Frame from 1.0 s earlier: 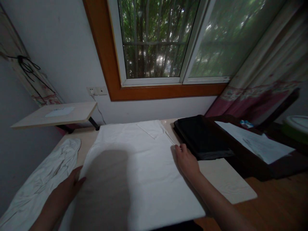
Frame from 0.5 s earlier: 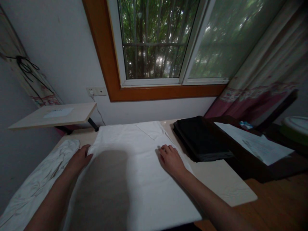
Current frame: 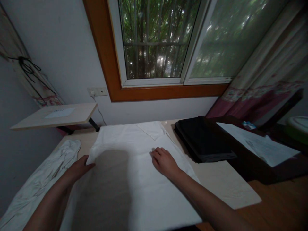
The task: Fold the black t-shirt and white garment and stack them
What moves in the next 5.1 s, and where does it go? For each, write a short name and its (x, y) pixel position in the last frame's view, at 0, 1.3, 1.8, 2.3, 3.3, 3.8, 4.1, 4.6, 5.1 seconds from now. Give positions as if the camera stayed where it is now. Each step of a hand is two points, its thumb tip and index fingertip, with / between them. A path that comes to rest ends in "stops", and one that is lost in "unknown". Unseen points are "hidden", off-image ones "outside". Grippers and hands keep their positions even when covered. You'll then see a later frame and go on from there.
white garment being folded: (133, 173) (144, 168) (147, 166) (147, 166) (147, 165) (148, 166) (151, 163) (159, 168) (158, 170)
left hand: (95, 163)/(93, 158) (116, 152)/(119, 143) (107, 140)/(110, 137) (104, 142)/(107, 140) (105, 137)/(107, 138) (109, 129)/(110, 128) (120, 122)/(120, 122) (149, 119)/(150, 119) (134, 135)/(132, 129)
right hand: (154, 158)/(151, 155) (114, 177)/(111, 174) (122, 181)/(116, 180) (122, 188)/(117, 188) (126, 191)/(129, 185) (136, 193)/(132, 180) (156, 182)/(147, 173) (176, 184)/(164, 173) (173, 157)/(170, 151)

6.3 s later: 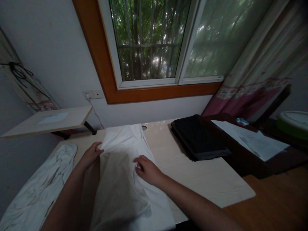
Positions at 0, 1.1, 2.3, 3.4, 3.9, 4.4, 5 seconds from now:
white garment being folded: (126, 175) (129, 175) (130, 174) (134, 172) (135, 173) (128, 173) (128, 172)
left hand: (104, 149)/(103, 144) (101, 156)/(103, 154) (102, 159)/(104, 154) (108, 163)/(112, 155) (112, 167)/(113, 153) (100, 183)/(106, 173) (98, 198)/(108, 182)
right hand: (138, 169)/(133, 163) (171, 202)/(164, 188) (136, 132)/(135, 132) (142, 130)/(140, 128) (147, 137)/(147, 132) (147, 145)/(143, 141) (153, 156)/(148, 151)

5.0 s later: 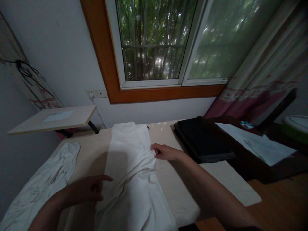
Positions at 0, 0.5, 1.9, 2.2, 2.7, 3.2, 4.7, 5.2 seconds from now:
left hand: (101, 198)/(111, 182) (111, 153)/(110, 144) (112, 142)/(110, 139) (114, 141)/(112, 139) (118, 132)/(116, 131) unknown
right hand: (156, 157)/(151, 152) (149, 145)/(146, 143) unknown

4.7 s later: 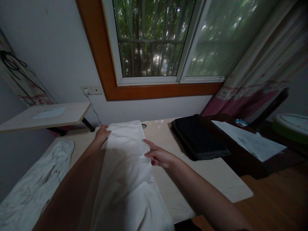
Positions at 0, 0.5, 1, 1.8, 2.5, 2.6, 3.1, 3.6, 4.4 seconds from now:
white garment being folded: (127, 172) (124, 172) (125, 172) (129, 172) (129, 171) (130, 170) (130, 172) (130, 166) (131, 162)
left hand: (111, 131)/(108, 127) (108, 129)/(105, 126) (111, 138)/(105, 131) (112, 133)/(105, 128) (117, 138)/(115, 128) (117, 133)/(114, 124) (115, 144)/(108, 135) (116, 143)/(116, 134) (108, 184)/(109, 181)
right hand: (146, 157)/(144, 141) (147, 164)/(144, 148) (143, 143)/(142, 139) (142, 135)/(143, 128) (139, 137)/(138, 131) (140, 134)/(140, 127) (142, 146)/(143, 135) (145, 144)/(141, 137) (148, 179)/(145, 171)

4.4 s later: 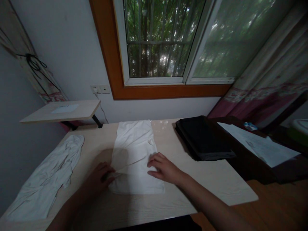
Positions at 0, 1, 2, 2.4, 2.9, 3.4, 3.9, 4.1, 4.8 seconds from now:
white garment being folded: (135, 157) (134, 159) (133, 160) (132, 161) (136, 172) (137, 170) (138, 169) (139, 171) (139, 169)
left hand: (114, 176)/(114, 173) (98, 194)/(105, 187) (107, 176)/(109, 170) (109, 175)/(113, 168) (99, 228)/(110, 215) (112, 160)/(112, 154) (119, 158)/(120, 148) (117, 170)/(122, 160) (120, 133)/(119, 130)
right hand: (151, 174)/(148, 166) (164, 183)/(164, 186) (156, 167)/(154, 156) (156, 169)/(152, 162) (171, 214)/(171, 209) (156, 149)/(156, 145) (155, 149)/(152, 142) (158, 160)/(154, 152) (147, 130)/(147, 125)

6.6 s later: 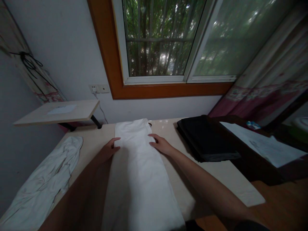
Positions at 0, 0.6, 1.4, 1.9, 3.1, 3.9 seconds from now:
left hand: (120, 147)/(120, 139) (119, 134)/(118, 125) (126, 146)/(126, 138) (117, 151)/(119, 144) (121, 148)/(124, 142) (119, 139)/(124, 135)
right hand: (151, 144)/(148, 136) (153, 133)/(149, 130) (154, 138)/(155, 131) (164, 145)/(162, 139) (158, 147)/(156, 141) (154, 138)/(152, 133)

